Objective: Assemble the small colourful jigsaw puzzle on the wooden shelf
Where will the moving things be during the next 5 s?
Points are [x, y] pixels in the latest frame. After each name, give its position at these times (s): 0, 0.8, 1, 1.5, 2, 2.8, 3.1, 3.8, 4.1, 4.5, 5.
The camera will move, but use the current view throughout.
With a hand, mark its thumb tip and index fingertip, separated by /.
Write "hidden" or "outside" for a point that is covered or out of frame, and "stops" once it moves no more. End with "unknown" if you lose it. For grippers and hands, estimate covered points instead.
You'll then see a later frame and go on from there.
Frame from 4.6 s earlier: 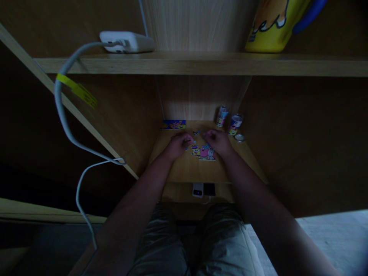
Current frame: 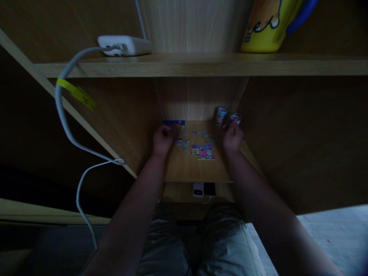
blue and purple jigsaw piece: [185, 150] [185, 150] [185, 150] [185, 150] [185, 150] [185, 150] [185, 148] [190, 144] [191, 144] stops
left hand: [169, 132]/[171, 131] [170, 133]/[171, 133] [170, 133]/[171, 133] [172, 135]/[173, 134] [173, 137]/[176, 136] [187, 150]/[183, 148] [185, 150]/[183, 149] [190, 144]/[191, 144] [191, 144]/[192, 144] [193, 142]/[193, 139] [194, 144]/[192, 143]
right hand: [236, 120]/[223, 128] [198, 137]/[195, 135] [194, 141]/[192, 140] [211, 126]/[204, 135] [220, 122]/[212, 132] [226, 120]/[216, 132] [225, 120]/[216, 132] [215, 125]/[211, 136] [214, 125]/[210, 137] [194, 141]/[198, 144] [194, 141]/[196, 144]

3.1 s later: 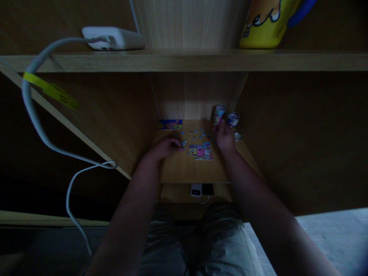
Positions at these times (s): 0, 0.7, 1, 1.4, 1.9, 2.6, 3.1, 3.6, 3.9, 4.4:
blue and purple jigsaw piece: [182, 148] [187, 144] [189, 144] [191, 141] [191, 143] [189, 146] stops
left hand: [182, 150]/[180, 150] [187, 144]/[188, 144] [188, 144]/[190, 144] [190, 142]/[190, 139] [191, 144]/[190, 143] [187, 145]/[186, 146] [188, 144]/[186, 147] [188, 145]/[186, 146] [188, 145]/[185, 146] [170, 131]/[173, 132]
right hand: [223, 119]/[214, 132] [213, 124]/[208, 136] [211, 125]/[207, 136] [192, 141]/[196, 144] [191, 141]/[194, 145] [193, 140]/[196, 144] [192, 143]/[196, 146] [192, 147]/[195, 148] [192, 147]/[194, 148] [222, 121]/[215, 128]

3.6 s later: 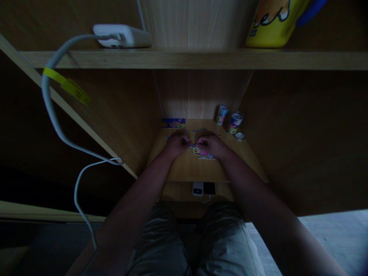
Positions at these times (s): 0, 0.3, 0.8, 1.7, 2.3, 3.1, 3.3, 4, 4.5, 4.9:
left hand: [191, 143]/[189, 145] [191, 143]/[188, 144] [173, 130]/[176, 130] [162, 132]/[165, 129] [167, 132]/[170, 131] [167, 132]/[168, 131] [168, 132]/[168, 131] [172, 134]/[172, 133] stops
right hand: [195, 146]/[198, 147] [195, 146]/[197, 147] [225, 120]/[218, 127] [236, 119]/[222, 129] [237, 120]/[223, 128] [221, 129]/[220, 132] stops

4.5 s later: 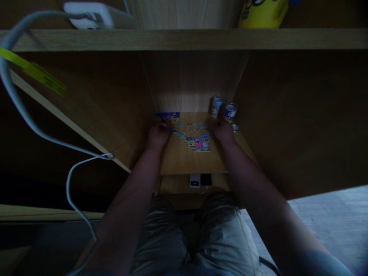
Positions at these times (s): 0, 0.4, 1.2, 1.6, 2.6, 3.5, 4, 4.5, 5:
left hand: [168, 129]/[168, 128] [167, 129]/[168, 128] [167, 130]/[168, 128] [168, 131]/[169, 129] [182, 137]/[181, 137] [179, 136]/[182, 135] [182, 137]/[179, 137] [183, 134]/[184, 132] [185, 131]/[183, 131]
right hand: [214, 122]/[214, 125] [215, 122]/[214, 125] [203, 126]/[199, 125] [204, 127]/[202, 127] [211, 123]/[209, 125] [210, 122]/[209, 125] [210, 122]/[209, 126] [209, 121]/[207, 124] [200, 125]/[200, 129]

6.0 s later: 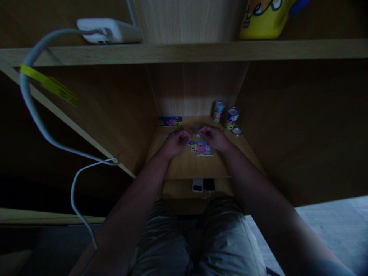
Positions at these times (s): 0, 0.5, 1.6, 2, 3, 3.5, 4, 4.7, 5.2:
left hand: [189, 138]/[190, 139] [188, 143]/[194, 146] [189, 144]/[194, 147] [180, 135]/[185, 136] [164, 130]/[166, 128] [160, 130]/[160, 127] [162, 134]/[161, 130] [169, 137]/[169, 140] [170, 135]/[169, 138]
right hand: [197, 134]/[197, 135] [200, 137]/[198, 139] [200, 139]/[199, 141] [219, 118]/[215, 123] unknown

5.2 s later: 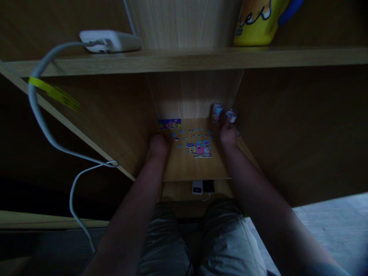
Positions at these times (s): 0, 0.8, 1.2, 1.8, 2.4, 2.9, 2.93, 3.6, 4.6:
sky blue jigsaw piece: [165, 138] [191, 138] [193, 138] [200, 138] [201, 142] stops
left hand: [169, 138]/[168, 140] [190, 139]/[191, 140] [193, 140]/[193, 140] [189, 142]/[191, 143] [195, 148]/[194, 148] [194, 148]/[194, 149] [194, 148]/[194, 149] [197, 152]/[201, 146] [188, 142]/[193, 139]
right hand: [228, 117]/[216, 126] [191, 140]/[193, 138] [190, 141]/[194, 140] [202, 136]/[197, 136] [202, 142]/[198, 142] [202, 142]/[199, 142] [202, 142]/[199, 142] [200, 143]/[197, 143] [216, 131]/[212, 132]

